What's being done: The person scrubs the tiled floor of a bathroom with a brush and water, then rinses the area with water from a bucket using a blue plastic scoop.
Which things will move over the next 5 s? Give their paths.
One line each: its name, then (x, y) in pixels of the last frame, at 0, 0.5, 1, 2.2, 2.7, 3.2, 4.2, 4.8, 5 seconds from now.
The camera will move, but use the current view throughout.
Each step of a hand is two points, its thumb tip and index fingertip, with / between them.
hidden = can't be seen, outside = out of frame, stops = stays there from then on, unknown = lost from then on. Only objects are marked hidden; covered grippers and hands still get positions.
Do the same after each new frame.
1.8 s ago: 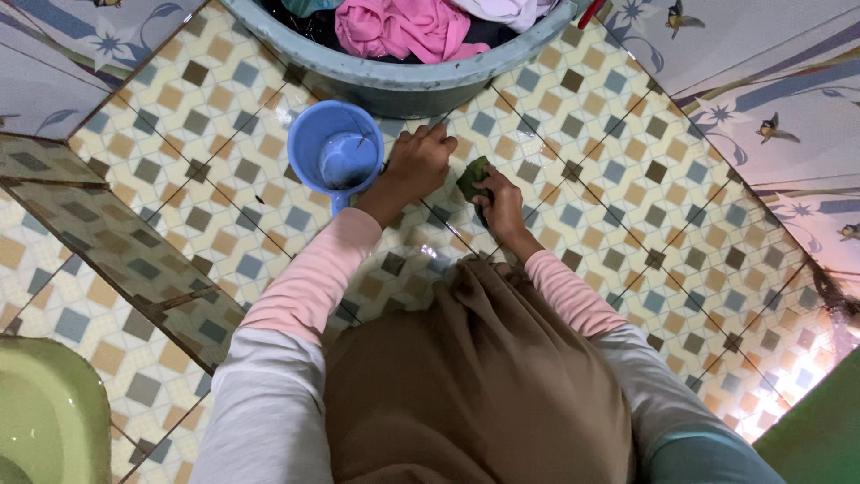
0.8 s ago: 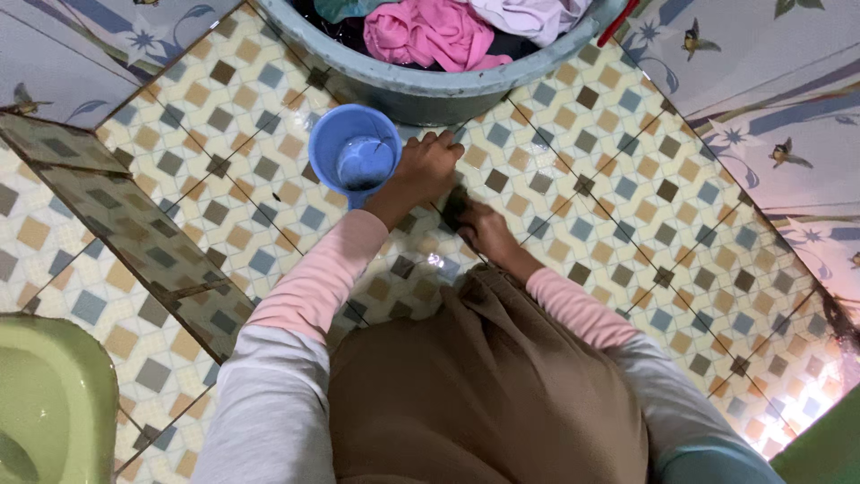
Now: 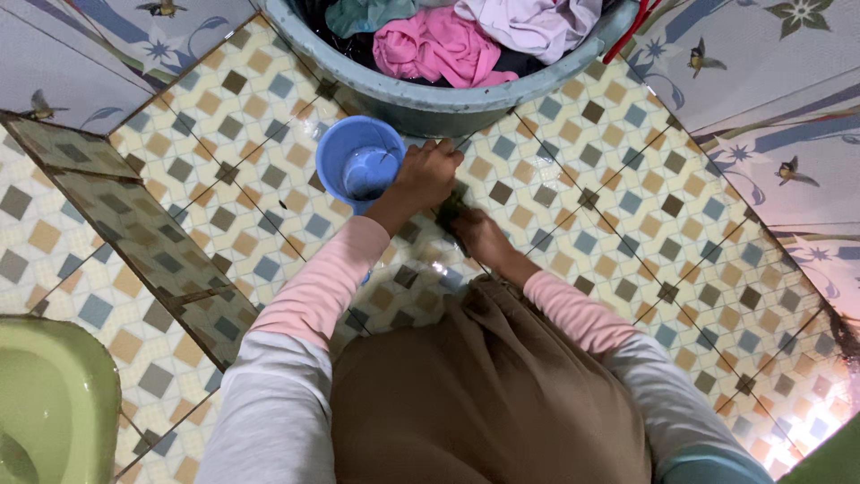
dark green scrubbing pad: (451, 211) (455, 194) (470, 216) (477, 186) (508, 131) (473, 173) (570, 119) (495, 146) (571, 82)
left hand: (450, 176)/(455, 165) (449, 181)/(455, 163) (448, 176)/(456, 162) (450, 177)/(454, 165) (454, 178)/(458, 164) (455, 169)/(460, 155) (462, 165)/(473, 145) (463, 170)/(474, 152) (455, 172)/(464, 154)
right hand: (461, 230)/(453, 219) (448, 210)/(440, 199) (493, 239)/(473, 217) (493, 210)/(475, 182) (515, 162)/(505, 131) (483, 185)/(468, 163) (571, 136)/(578, 129) (507, 156)/(497, 146) (556, 94)/(561, 80)

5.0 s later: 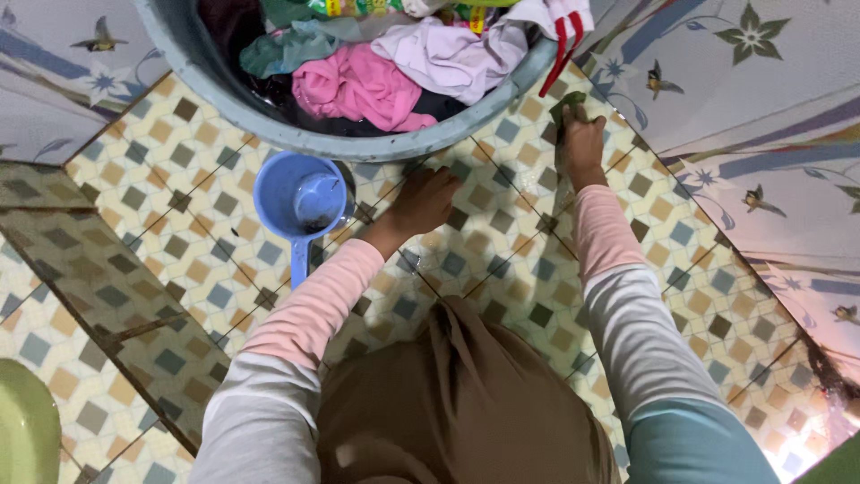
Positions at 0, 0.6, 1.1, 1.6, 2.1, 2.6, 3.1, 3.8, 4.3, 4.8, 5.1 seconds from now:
blue plastic scoop: (300, 198) (300, 198) (320, 204) (297, 192) (287, 194) (287, 194) (287, 194) (287, 194) (287, 194) (287, 194) (264, 194)
dark green scrubbing pad: (568, 109) (468, 185) (430, 203) (435, 173) (388, 147) (432, 175) (378, 144) (385, 152) (381, 150) (363, 132) (365, 243)
left hand: (448, 203)/(457, 185) (428, 212)/(435, 190) (373, 222)/(358, 193) (336, 227)/(330, 213) (342, 223)/(324, 185) (356, 214)/(354, 201) (351, 214)/(346, 205) (358, 197)/(354, 183) (352, 191)/(345, 167) (334, 183)/(324, 163) (307, 198)/(296, 183)
right hand: (553, 122)/(559, 107) (479, 203)/(460, 185) (441, 225)/(423, 202) (448, 198)/(428, 175) (399, 179)/(382, 156) (441, 201)/(427, 169) (393, 179)/(375, 142) (375, 187)/(376, 151) (384, 193)/(368, 165) (372, 173)/(358, 143) (395, 253)/(365, 244)

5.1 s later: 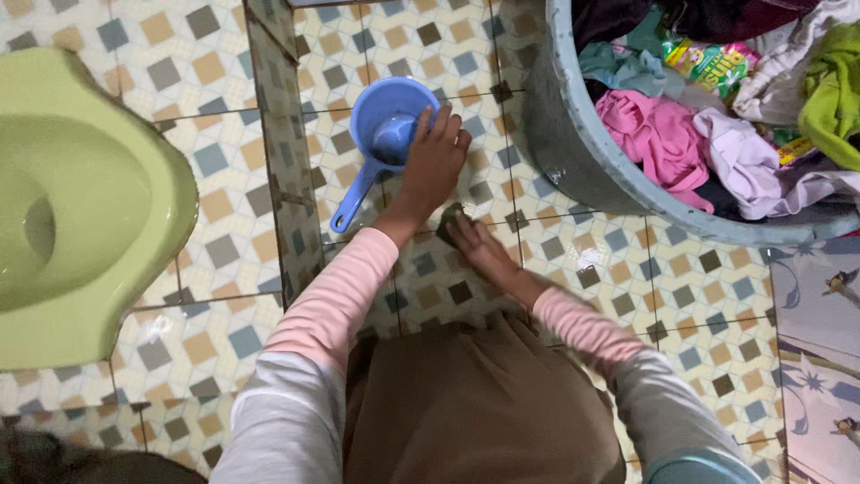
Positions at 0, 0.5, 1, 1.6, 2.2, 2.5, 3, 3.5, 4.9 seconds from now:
blue plastic scoop: (394, 125) (408, 126) (412, 129) (413, 129) (415, 131) (415, 130) (380, 117) (384, 116) (379, 105)
dark green scrubbing pad: (453, 223) (456, 184) (470, 177) (426, 233) (429, 232) (463, 175) (431, 201) (499, 102) (470, 176)
left hand: (460, 156)/(461, 138) (398, 179)/(402, 159) (391, 205)/(395, 180) (393, 209)/(392, 173) (393, 199)/(401, 177) (397, 184)/(396, 176) (376, 177)/(374, 163) (380, 174)/(373, 153) (385, 191)/(367, 151)
right hand: (471, 248)/(453, 223) (460, 223)/(449, 194) (480, 217)/(464, 198) (446, 259)/(426, 242) (451, 262)/(431, 245) (475, 205)/(459, 183) (443, 222)/(425, 202) (492, 135)/(484, 107) (480, 215)/(462, 201)

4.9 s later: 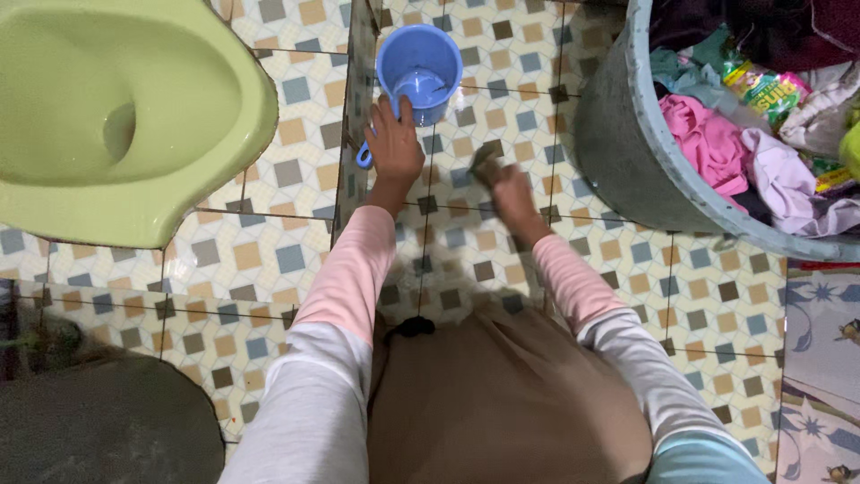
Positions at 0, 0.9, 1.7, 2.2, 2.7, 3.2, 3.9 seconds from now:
blue plastic scoop: (418, 71) (400, 27) outside outside outside outside outside
dark green scrubbing pad: (485, 165) (257, 379) stops
left hand: (408, 142)/(401, 97) (363, 136)/(354, 121) outside outside outside outside outside
right hand: (490, 191)/(476, 174) (418, 143)/(420, 102) (56, 463)/(58, 445) outside outside outside/(207, 472) outside/(24, 469)

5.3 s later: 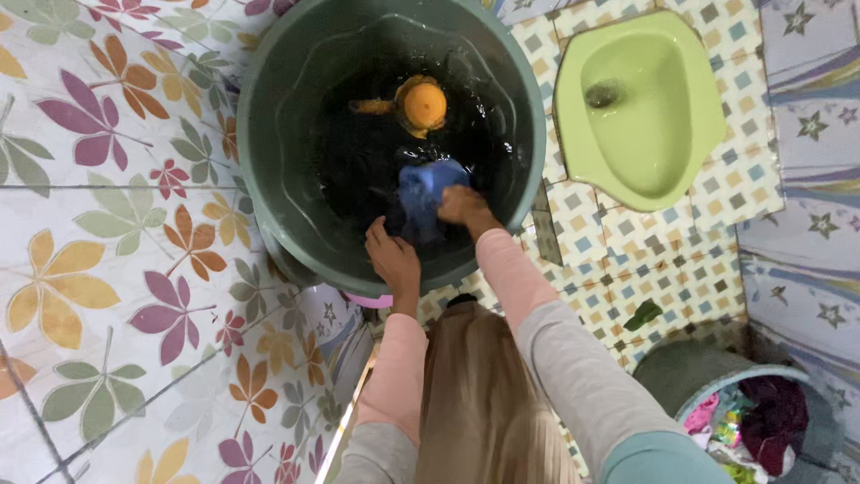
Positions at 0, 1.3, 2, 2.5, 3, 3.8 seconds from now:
blue plastic scoop: (430, 196) (532, 228) (559, 188) (396, 167) (431, 207) (481, 211)
left hand: (394, 237)/(382, 217) (449, 216)/(451, 213) (431, 220)/(437, 214) (375, 235)/(368, 221) (375, 225)/(372, 212) (391, 212)/(389, 204)
right hand: (440, 207)/(449, 201) (527, 269)/(540, 268) (575, 257)/(574, 237) (431, 223)/(422, 201) (434, 236)/(436, 230) (494, 279)/(483, 275)

